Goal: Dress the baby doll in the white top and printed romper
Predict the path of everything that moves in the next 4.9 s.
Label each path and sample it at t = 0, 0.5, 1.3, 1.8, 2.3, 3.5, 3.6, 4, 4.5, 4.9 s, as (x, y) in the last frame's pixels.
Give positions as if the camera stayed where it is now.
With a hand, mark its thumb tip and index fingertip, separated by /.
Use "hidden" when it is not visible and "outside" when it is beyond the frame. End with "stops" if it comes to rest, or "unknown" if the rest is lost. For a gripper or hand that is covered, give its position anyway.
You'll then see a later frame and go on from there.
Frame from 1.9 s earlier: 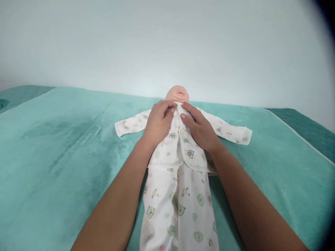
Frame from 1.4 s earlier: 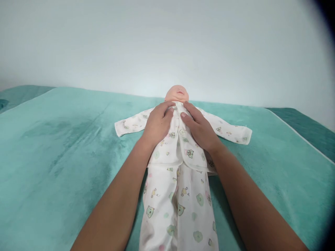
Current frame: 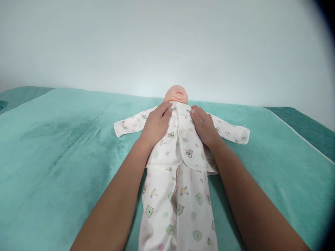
left hand: (171, 109)/(176, 104) (147, 123)/(146, 112) (112, 124)/(112, 115) (115, 121)/(119, 117) (111, 119)/(114, 113) (112, 123)/(111, 114) (112, 124)/(111, 114) (116, 120)/(118, 113) (136, 124)/(136, 113) (135, 123)/(135, 112)
right hand: (192, 110)/(188, 106) (211, 121)/(209, 119) (247, 126)/(245, 126) (249, 125)/(249, 122) (244, 130)/(244, 119) (246, 131)/(248, 122) unknown

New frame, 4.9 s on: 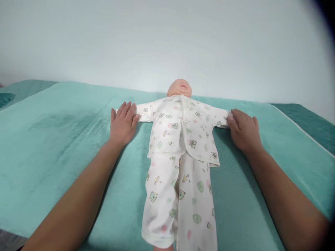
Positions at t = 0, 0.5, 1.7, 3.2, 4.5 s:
left hand: (138, 116)/(138, 105) (135, 115)/(134, 104) (126, 115)/(125, 107) (119, 116)/(116, 107) (115, 113)/(106, 106)
right hand: (230, 118)/(228, 111) (232, 117)/(232, 111) (248, 123)/(251, 123) unknown

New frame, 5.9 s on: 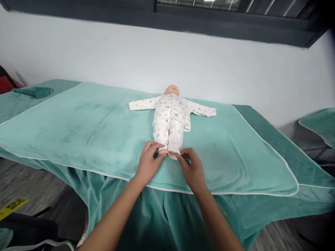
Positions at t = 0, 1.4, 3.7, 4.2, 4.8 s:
left hand: (164, 152)/(164, 146) (155, 154)/(157, 150) unknown
right hand: (178, 154)/(180, 156) (170, 158)/(165, 157) (186, 119)/(184, 120) (185, 118)/(181, 115) (187, 118)/(181, 115)

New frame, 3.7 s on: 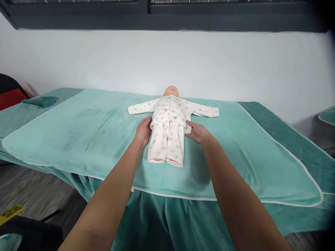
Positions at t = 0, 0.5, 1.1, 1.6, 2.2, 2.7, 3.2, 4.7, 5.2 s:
right hand: (186, 121)/(184, 122) (185, 121)/(180, 117) (187, 120)/(180, 118) (186, 125)/(183, 121) (192, 124)/(190, 119) (185, 130)/(188, 120) unknown

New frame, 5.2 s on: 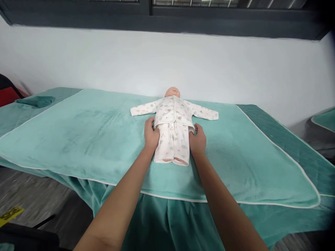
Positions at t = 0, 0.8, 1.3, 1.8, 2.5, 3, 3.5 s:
left hand: (156, 129)/(156, 118) (155, 126)/(156, 127) (153, 127)/(154, 125) (158, 133)/(161, 130) (165, 121)/(166, 124) (164, 119)/(163, 117) (164, 124)/(163, 118)
right hand: (192, 132)/(195, 124) (192, 130)/(194, 130) (194, 129)/(197, 129) (190, 134)/(187, 134) (181, 124)/(183, 118) (184, 122)/(187, 116) (182, 128)/(186, 117)

